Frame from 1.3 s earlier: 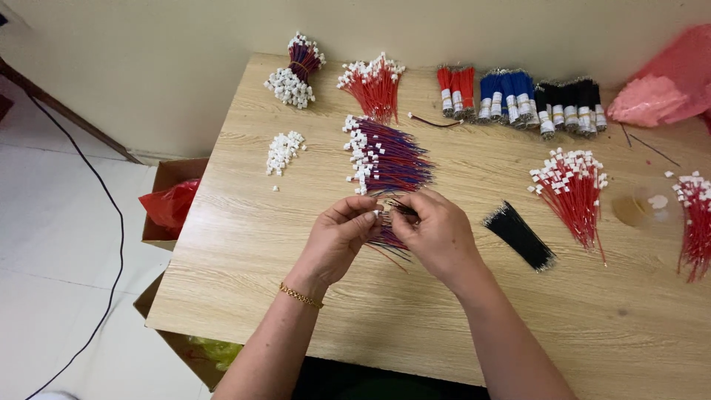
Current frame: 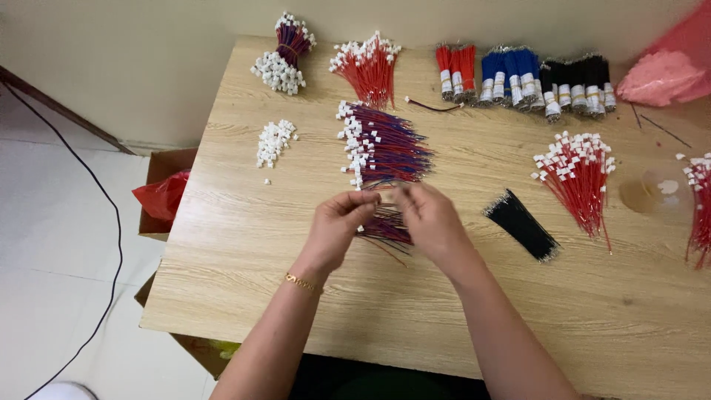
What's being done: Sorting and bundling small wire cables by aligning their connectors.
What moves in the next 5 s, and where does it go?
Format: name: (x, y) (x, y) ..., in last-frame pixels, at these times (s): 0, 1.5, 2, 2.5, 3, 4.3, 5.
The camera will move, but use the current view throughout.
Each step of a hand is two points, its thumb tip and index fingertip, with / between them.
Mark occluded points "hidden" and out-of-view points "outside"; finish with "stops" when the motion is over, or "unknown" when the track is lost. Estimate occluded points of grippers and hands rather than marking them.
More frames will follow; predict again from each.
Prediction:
thin bunch of black wires: (402, 193) (403, 235) (422, 235) (425, 234) (418, 243) (401, 237) (393, 244)
red and blue cable with white connector: hidden hidden hidden (381, 190) (363, 229) (373, 239) (377, 242)
left hand: (375, 207)/(376, 195) (310, 223)/(304, 192) (351, 200)/(350, 191) (367, 198)/(366, 194) (346, 233)/(348, 229) (361, 232)/(371, 228) (367, 242)/(375, 235)
right hand: (397, 193)/(394, 208) (415, 244)/(403, 232) (423, 242)/(418, 237) (425, 236)/(420, 235) (409, 244)/(407, 239) (384, 240)/(384, 238) (379, 246)/(386, 245)

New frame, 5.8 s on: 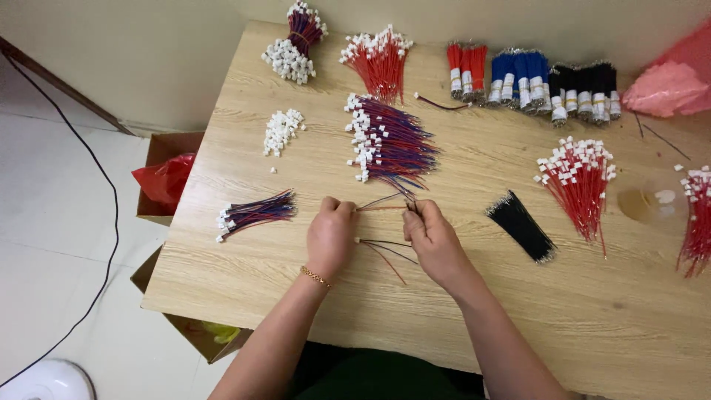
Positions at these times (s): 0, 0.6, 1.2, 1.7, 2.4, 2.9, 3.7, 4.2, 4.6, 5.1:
thin bunch of black wires: (412, 207) (413, 231) (408, 230) (407, 228) (399, 232) (456, 188) (429, 209) (438, 202) (424, 218) (427, 220)
red and blue cable with white connector: (379, 203) (378, 222) (382, 227) (381, 227) (384, 227) stops
red and blue cable with white connector: hidden hidden hidden hidden hidden hidden (383, 161) (391, 178) (396, 211) (394, 217)
left hand: (355, 217)/(353, 209) (375, 224)/(376, 214) (372, 223)/(379, 221) (369, 223)/(378, 217) (377, 229)/(382, 224) (351, 197)/(350, 187) (379, 164)/(371, 157) (380, 170)/(380, 163) (390, 214)/(391, 207) (384, 213)/(389, 207)
right hand: (410, 212)/(405, 222) (395, 230)/(394, 229) (390, 233)/(392, 228) (392, 229)/(394, 227) (388, 231)/(392, 231) (448, 189)/(439, 194) (414, 206)/(412, 206) (422, 199)/(418, 199) (406, 220)/(404, 219) (406, 222)/(408, 222)

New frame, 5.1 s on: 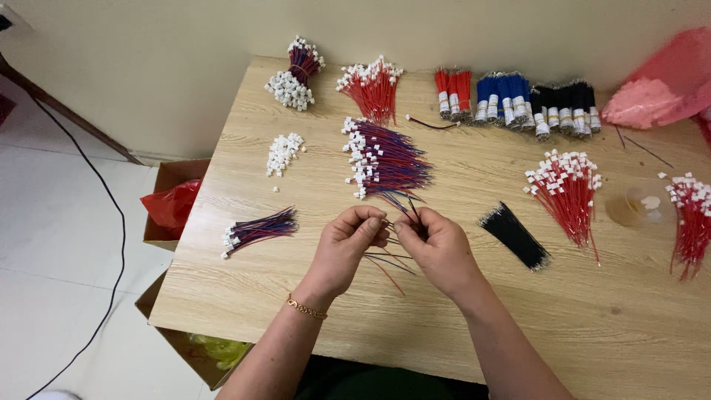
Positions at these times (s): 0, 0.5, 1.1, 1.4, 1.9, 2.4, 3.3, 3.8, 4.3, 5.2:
thin bunch of black wires: (417, 223) (413, 221) (400, 212) (425, 193) (414, 204) (410, 214) (410, 222) (406, 224) (409, 203) (420, 211)
red and blue cable with white connector: hidden hidden hidden hidden (373, 180) (389, 206) (387, 222) (390, 223) (380, 230) (387, 225)
left hand: (377, 219)/(382, 215) (374, 220)/(381, 213) (371, 222)/(374, 215) (356, 199)/(354, 194) (363, 177)/(360, 172) (385, 208)/(385, 198) (377, 218)/(383, 211) (384, 224)/(388, 216) (360, 220)/(359, 215) (338, 161)/(344, 156)
right hand: (397, 226)/(399, 227) (396, 225)/(399, 226) (396, 213)/(393, 224) (422, 197)/(411, 200) (403, 202)/(404, 199) (400, 214)/(398, 210) (395, 225)/(397, 224) (394, 224)/(397, 226) (410, 205)/(405, 214) (408, 206)/(408, 203)

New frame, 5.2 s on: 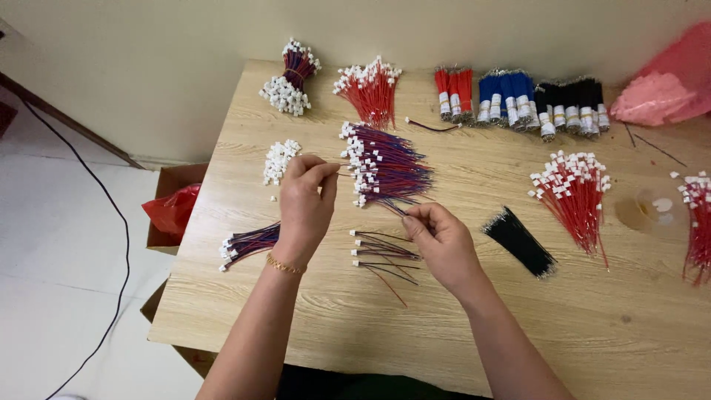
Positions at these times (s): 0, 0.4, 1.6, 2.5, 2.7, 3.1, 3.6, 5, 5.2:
thin bunch of black wires: (420, 223) (418, 237) (411, 240) (414, 241) (414, 240) (412, 240) hidden hidden hidden
red and blue cable with white connector: (347, 170) (392, 228) (384, 236) stops
left hand: (333, 173)/(339, 168) (386, 227)/(389, 219) (375, 234)/(376, 219) (376, 234)/(377, 220) (377, 233)/(378, 220) (376, 234)/(376, 221) (379, 235)/(378, 222) (381, 237)/(378, 227) (382, 241)/(378, 230)
right hand: (407, 219)/(407, 216) (405, 234)/(405, 229) (399, 238)/(402, 238) (401, 244)/(403, 246) (400, 243)/(404, 244) (399, 244)/(402, 244) (403, 232)/(404, 234) (396, 242)/(399, 245) (394, 242)/(398, 246)

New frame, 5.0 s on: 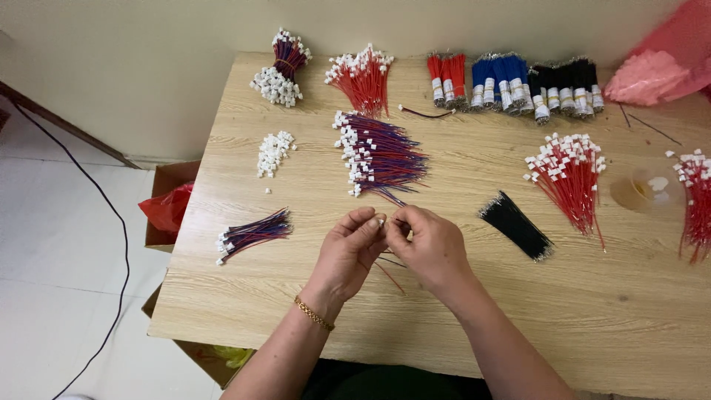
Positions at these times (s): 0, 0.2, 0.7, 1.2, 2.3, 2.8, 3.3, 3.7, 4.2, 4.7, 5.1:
red and blue cable with white connector: hidden hidden (365, 179) (374, 186) (373, 222) (374, 221) stops
left hand: (375, 223)/(371, 213) (375, 226)/(372, 217) (358, 179)/(353, 170) (363, 184)/(365, 173) (360, 223)/(366, 212) (362, 221)/(369, 212) (363, 223)/(370, 212) (366, 222)/(372, 213) (369, 226)/(373, 218) (370, 230)/(372, 214) (475, 266)/(489, 250)
right hand: (388, 226)/(392, 229) (387, 226)/(391, 230) (392, 220)/(389, 222) (395, 210)/(395, 205) (385, 228)/(383, 224) (386, 229)/(386, 229) (385, 230)/(387, 234) (385, 227)/(387, 232) (383, 221)/(387, 225) (511, 203)/(526, 196) (508, 217)/(515, 211)

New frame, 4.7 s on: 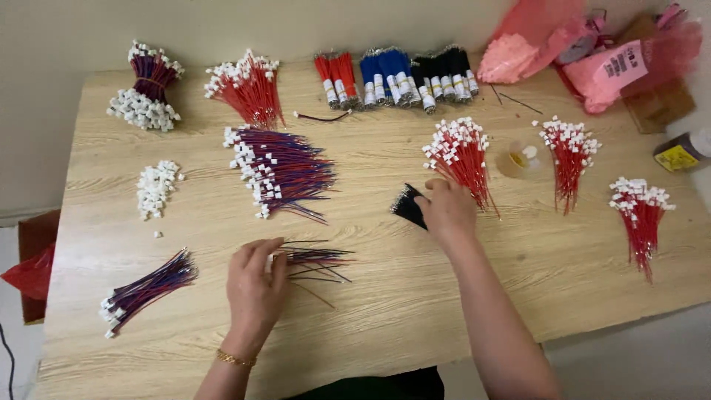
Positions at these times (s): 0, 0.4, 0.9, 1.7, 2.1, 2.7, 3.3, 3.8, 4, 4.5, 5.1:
thick bunch of black wires: hidden (421, 204) (425, 193) (475, 146) (413, 208) (350, 223) (330, 203) (312, 232) stops
red and blue cable with white connector: hidden hidden hidden hidden hidden (264, 205) (278, 186) (290, 238) (295, 252) (291, 247) (290, 248)
left hand: (281, 257)/(281, 239) (394, 266)/(403, 248) (433, 251)/(434, 215) (446, 252)/(433, 206) (371, 201)/(367, 173) (260, 210)/(253, 201) (273, 190)/(273, 188) (292, 243)/(293, 235) (287, 247)/(293, 242) (276, 243)/(287, 238) (275, 241)/(288, 237)
right hand: (416, 196)/(429, 186) (417, 208)/(422, 201) (425, 200)/(424, 192) (478, 155)/(472, 150) (419, 210)/(411, 203) (348, 229)/(347, 225) (325, 207)/(325, 219) (301, 238)/(301, 240) (296, 243)/(295, 250) (296, 250)/(300, 250) (299, 247)/(303, 242)

